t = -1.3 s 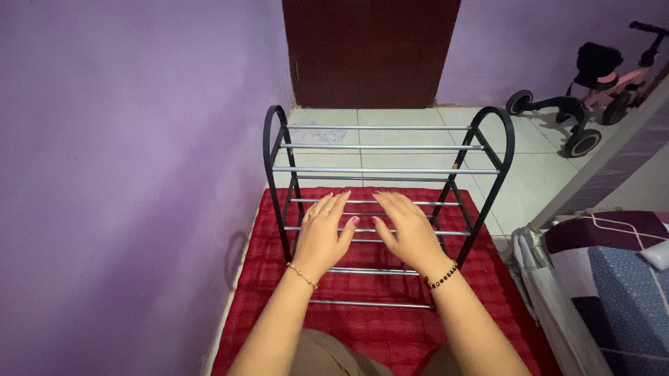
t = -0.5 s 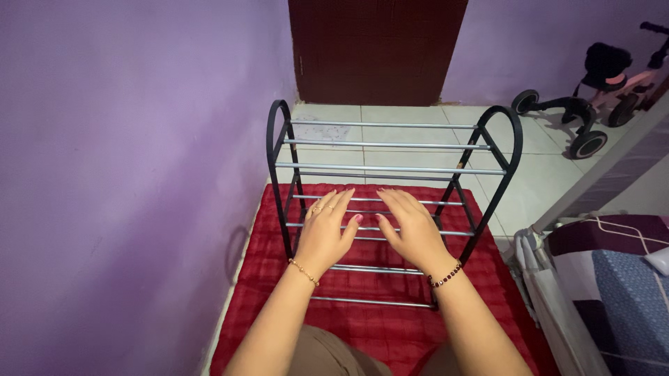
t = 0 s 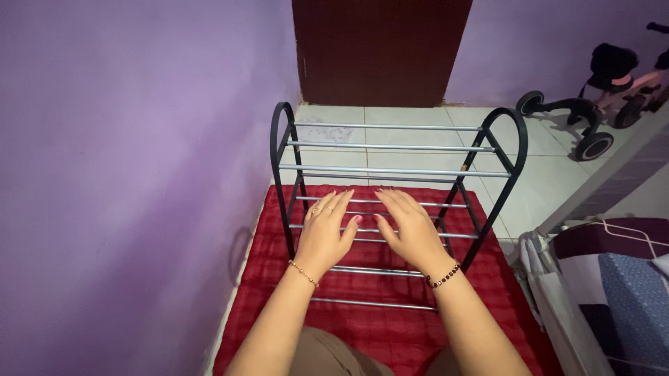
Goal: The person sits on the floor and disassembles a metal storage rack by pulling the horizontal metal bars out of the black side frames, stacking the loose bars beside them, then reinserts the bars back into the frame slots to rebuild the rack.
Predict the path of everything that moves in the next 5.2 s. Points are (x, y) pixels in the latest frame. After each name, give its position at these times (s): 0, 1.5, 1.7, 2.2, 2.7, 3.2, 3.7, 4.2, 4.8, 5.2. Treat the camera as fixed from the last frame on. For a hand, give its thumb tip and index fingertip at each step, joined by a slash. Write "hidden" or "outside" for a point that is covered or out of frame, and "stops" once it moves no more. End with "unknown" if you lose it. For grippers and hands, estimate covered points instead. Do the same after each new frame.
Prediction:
left hand: (358, 219)/(350, 191) (270, 176)/(259, 155) (270, 176)/(264, 154) (272, 171)/(269, 154) (271, 169)/(268, 153) (271, 169)/(272, 155) (273, 170)/(276, 156) (274, 173)/(275, 156) (352, 188)/(354, 171) (488, 183)/(496, 165)
right hand: (377, 220)/(377, 194) (285, 179)/(280, 163) (276, 177)/(276, 167) (274, 176)/(279, 173) (274, 176)/(278, 171) (275, 176)/(279, 167) (283, 179)/(279, 170) (277, 181)/(279, 167) (351, 184)/(343, 161) (514, 170)/(531, 155)

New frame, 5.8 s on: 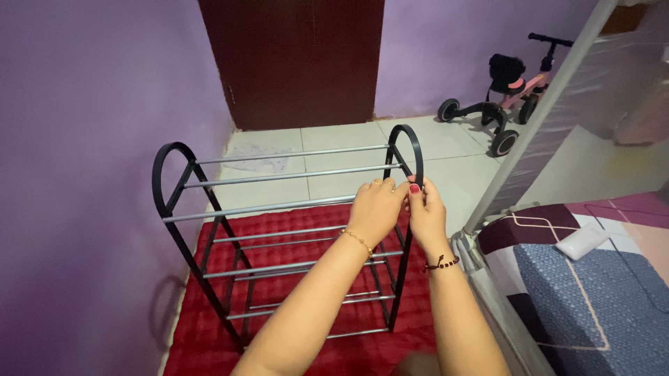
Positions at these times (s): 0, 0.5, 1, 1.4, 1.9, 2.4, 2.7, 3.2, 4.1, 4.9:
silver metal rod: (295, 204) (297, 207) (295, 221) (296, 219) (298, 215) (291, 229) (303, 251) (232, 290) outside outside
left hand: (398, 198)/(401, 192) (393, 200)/(403, 190) (398, 196)/(399, 196) (402, 195)/(399, 203) (400, 201)/(400, 197) (394, 198)/(394, 214) (392, 198)/(395, 201) (247, 271)/(251, 256) outside outside
right hand: (411, 187)/(409, 180) (412, 186)/(407, 182) (413, 189)/(408, 185) (416, 189)/(408, 187) (419, 188)/(411, 186) (422, 190)/(418, 185) (425, 186)/(424, 175) (259, 301)/(256, 281) outside outside

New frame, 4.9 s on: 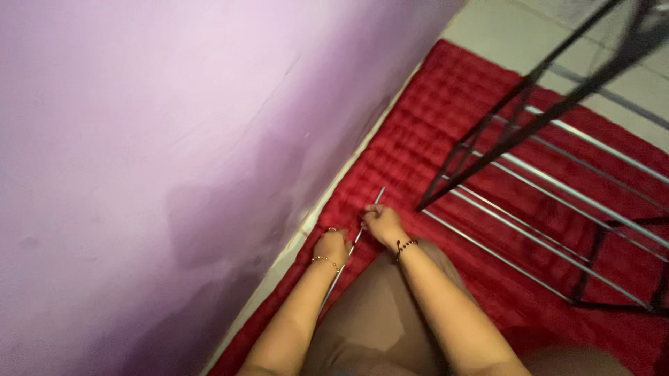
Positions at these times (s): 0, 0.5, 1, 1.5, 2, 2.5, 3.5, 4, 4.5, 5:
silver metal rod: (350, 251) hidden hidden hidden hidden hidden (373, 213) stops
left hand: (349, 244)/(346, 232) (483, 147)/(496, 113) (588, 35)/outside (561, 28)/(552, 25) (561, 29)/(545, 34) (563, 26)/(560, 25) outside outside outside outside
right hand: (365, 212)/(363, 207) (506, 145)/(509, 123) (592, 38)/(617, 2) (574, 30)/(582, 13) (579, 32)/(587, 14) (592, 23)/(603, 20) outside outside outside outside

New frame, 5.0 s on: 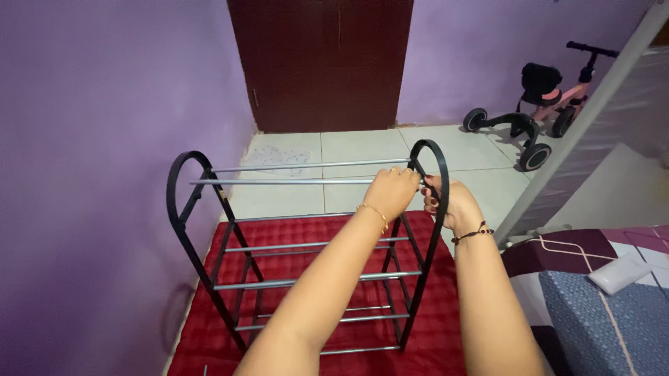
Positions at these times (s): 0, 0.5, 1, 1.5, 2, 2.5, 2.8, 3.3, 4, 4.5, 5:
silver metal rod: (308, 182) (309, 183) (308, 190) (309, 180) (306, 193) (303, 178) (308, 192) (308, 194) (307, 190) (304, 176) (304, 195)

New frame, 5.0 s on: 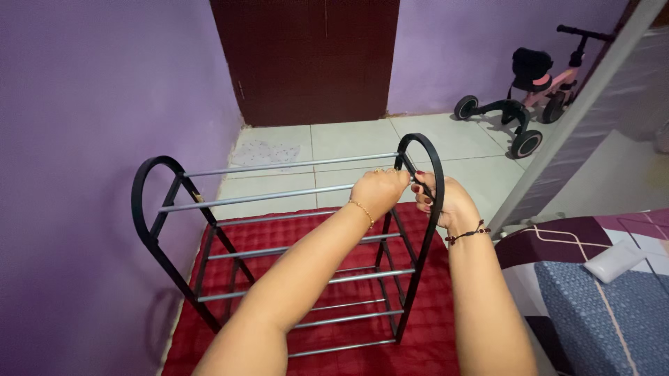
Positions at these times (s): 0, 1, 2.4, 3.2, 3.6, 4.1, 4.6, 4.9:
silver metal rod: (291, 193) (265, 196) (213, 259) (238, 258) outside outside outside outside
left hand: (397, 182)/(397, 181) (382, 180)/(373, 179) (308, 315)/(314, 277) (177, 375)/(176, 316) outside outside outside outside
right hand: (421, 175)/(419, 182) (430, 175)/(430, 181) (190, 245)/(212, 211) (213, 284)/(209, 286) outside outside outside outside

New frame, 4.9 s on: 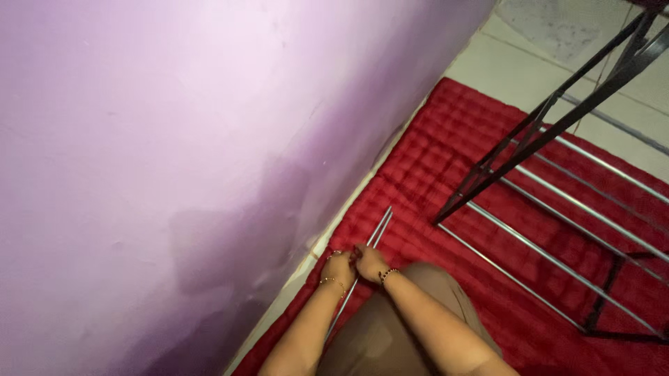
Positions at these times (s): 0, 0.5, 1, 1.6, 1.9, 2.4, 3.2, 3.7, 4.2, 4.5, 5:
silver metal rod: outside outside outside outside outside outside outside outside outside outside (659, 81)
left hand: (351, 264)/(352, 257) (359, 251)/(363, 239) (599, 126)/(630, 96) (577, 30)/(578, 38) (576, 29)/(578, 37) (581, 24)/(579, 38) outside outside outside outside outside
right hand: (358, 257)/(355, 248) (366, 242)/(362, 230) (660, 134)/(665, 113) (626, 22)/(630, 15) (627, 17)/(635, 6) (623, 34)/(628, 24) outside outside outside outside outside

